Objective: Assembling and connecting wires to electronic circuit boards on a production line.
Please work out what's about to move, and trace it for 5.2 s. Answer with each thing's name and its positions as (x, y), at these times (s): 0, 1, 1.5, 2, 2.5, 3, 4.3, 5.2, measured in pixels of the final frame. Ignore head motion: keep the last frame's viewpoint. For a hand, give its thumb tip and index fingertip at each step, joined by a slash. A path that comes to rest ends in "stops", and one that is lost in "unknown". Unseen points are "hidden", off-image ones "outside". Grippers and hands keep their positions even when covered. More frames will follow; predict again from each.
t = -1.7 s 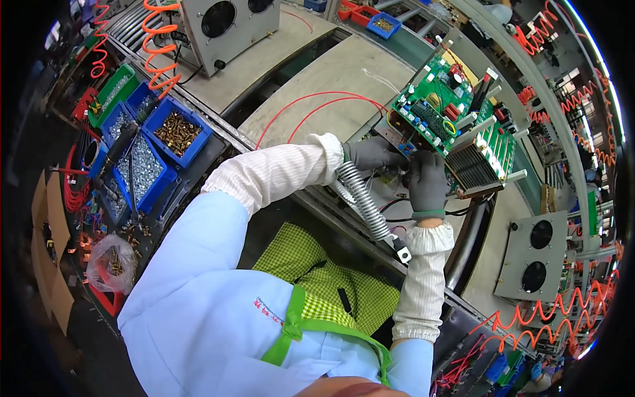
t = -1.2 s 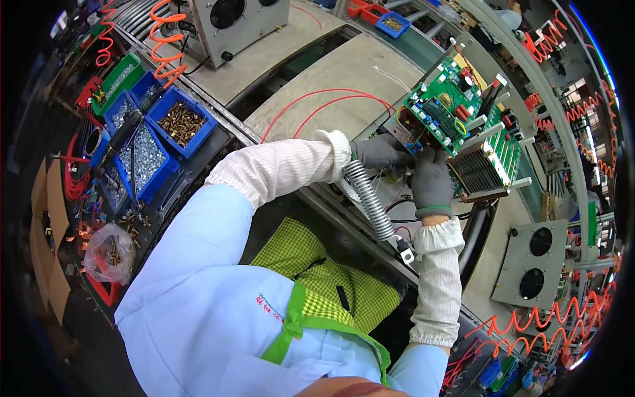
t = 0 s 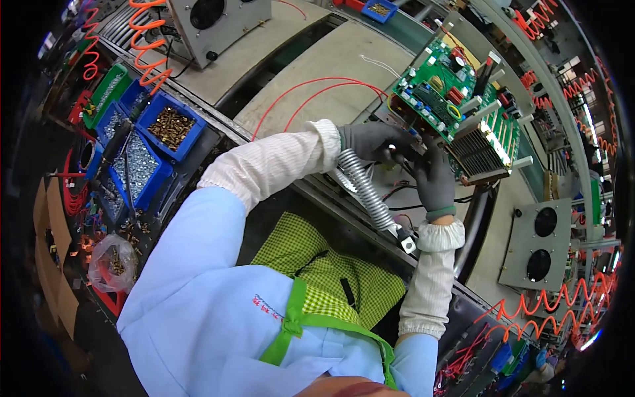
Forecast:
left hand: (410, 142)/(416, 151) (410, 124)/(415, 143) (413, 126)/(419, 144) (412, 125)/(418, 144) (412, 124)/(418, 144) (411, 123)/(417, 143) (445, 186)/(438, 164) (433, 130)/(423, 122)
right hand: (424, 162)/(429, 138) (419, 150)/(419, 143) (427, 154)/(427, 145) (421, 153)/(424, 141) (418, 152)/(426, 146) (417, 149)/(426, 141) (402, 175)/(401, 164) (408, 146)/(410, 140)

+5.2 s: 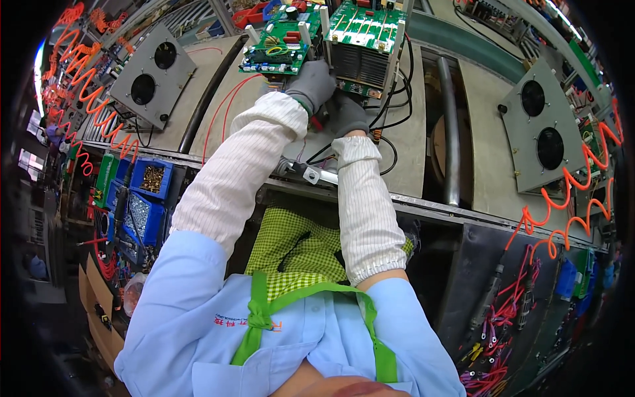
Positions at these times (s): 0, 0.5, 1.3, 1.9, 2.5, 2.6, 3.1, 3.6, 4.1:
thick cable with red sleeve: (316, 122) (313, 124) (314, 121) (326, 112) (338, 103) (337, 104) (338, 102) stops
left hand: (333, 74)/(324, 73) (328, 72)/(320, 72) (330, 81)/(321, 78) (313, 135)/(311, 126) (334, 108)/(321, 101) (334, 110)/(321, 102) (331, 108)/(316, 100) (331, 100)/(321, 91) (306, 187)/(307, 175)
right hand: (328, 102)/(331, 96) (326, 97)/(330, 87) (329, 96)/(335, 87) (363, 81)/(354, 75) (345, 95)/(344, 87) (343, 97)/(342, 88) (337, 102)/(338, 90) (333, 104)/(334, 94) (345, 94)/(340, 93)

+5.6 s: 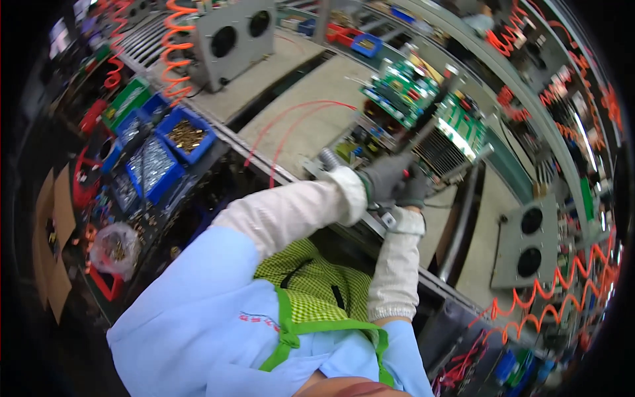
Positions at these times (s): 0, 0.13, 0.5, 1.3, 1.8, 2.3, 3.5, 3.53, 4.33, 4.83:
silver metal coil: (331, 162) (331, 162) (347, 173) (350, 170) stops
thin black wire: hidden hidden (382, 200) (377, 201) (379, 200) (382, 202) (380, 202) (380, 203) (383, 203) (386, 213)
left hand: (419, 160)/(413, 173) (402, 188)/(398, 201) (360, 188)/(357, 197) (349, 207)/(355, 198) (405, 166)/(404, 161) (414, 162)/(414, 167) (412, 177)/(412, 178) (412, 174)/(413, 176) (411, 174)/(414, 177) (403, 195)/(408, 174)
right hand: (400, 170)/(406, 164) (409, 164)/(405, 161) (414, 162)/(407, 159) (405, 167)/(405, 162) (409, 166)/(405, 164) (416, 168)/(409, 163) (408, 183)/(413, 178) (408, 183)/(414, 178) (417, 181)/(416, 179) (419, 164)/(421, 158)

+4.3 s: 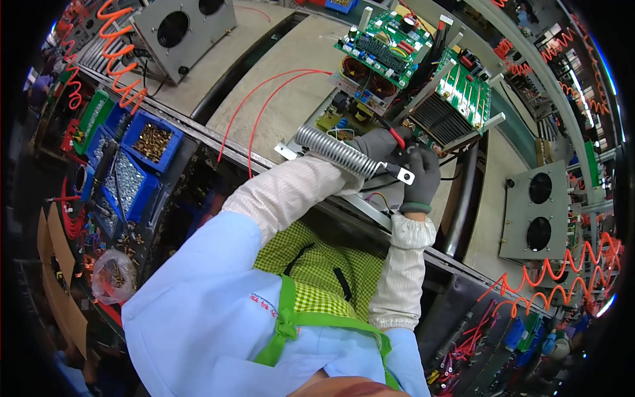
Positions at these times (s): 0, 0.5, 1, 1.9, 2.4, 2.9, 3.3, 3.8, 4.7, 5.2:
thick cable with red sleeve: (397, 138) (400, 139) (397, 137) (398, 137) (399, 137) (402, 137) (409, 137) (416, 133) stops
thin black wire: (379, 176) (382, 185) (381, 185) (377, 185) (380, 186) (382, 185) (389, 183) (397, 181) (407, 180) (404, 181)
left hand: (408, 144)/(411, 146) (401, 168)/(404, 143) (405, 143)/(411, 144) (408, 143)/(413, 143) (402, 158)/(408, 146) (402, 150)/(406, 141) (404, 162)/(409, 152) (406, 150)/(410, 142) (395, 138)/(396, 130) (393, 138)/(394, 130)
right hand: (416, 152)/(415, 150) (417, 132)/(418, 125) (417, 129)/(418, 121) (409, 155)/(413, 146) (406, 154)/(409, 148) (418, 129)/(421, 124) (423, 133)/(427, 125) (424, 122)/(426, 118) stops

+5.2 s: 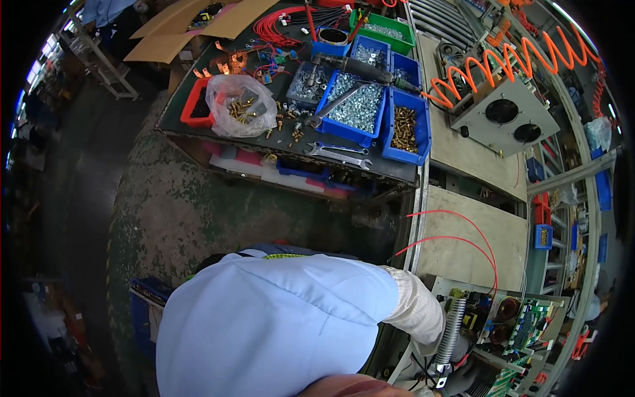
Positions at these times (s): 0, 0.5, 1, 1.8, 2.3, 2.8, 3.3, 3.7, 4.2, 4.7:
thick cable with red sleeve: (462, 361) (459, 363) (454, 350) (453, 349) (453, 350) (452, 351) stops
thin black wire: (420, 365) (416, 358) (413, 351) (411, 352) (411, 353) (412, 354) (412, 355) (413, 356) stops
left hand: (453, 344)/(459, 342) (452, 348)/(456, 345) (453, 361)/(452, 361) (456, 355)/(453, 354) stops

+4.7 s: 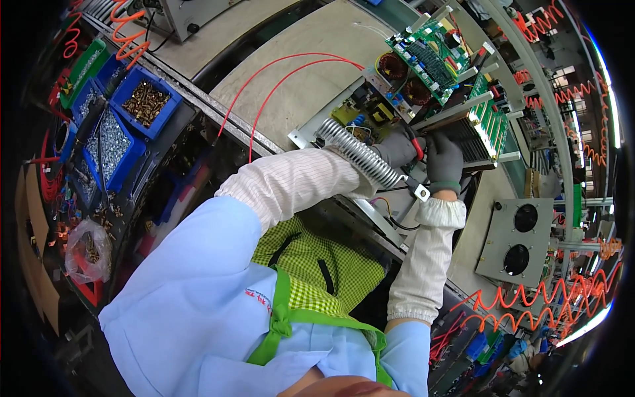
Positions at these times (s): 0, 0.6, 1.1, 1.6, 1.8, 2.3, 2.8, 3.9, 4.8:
right hand: (430, 139)/(432, 132) (432, 138)/(434, 134) (434, 148)/(439, 145) (433, 145)/(436, 142) (439, 145)/(440, 142) (437, 139)/(437, 134) (436, 137)/(437, 133) (435, 140)/(438, 135) (435, 142)/(437, 138)

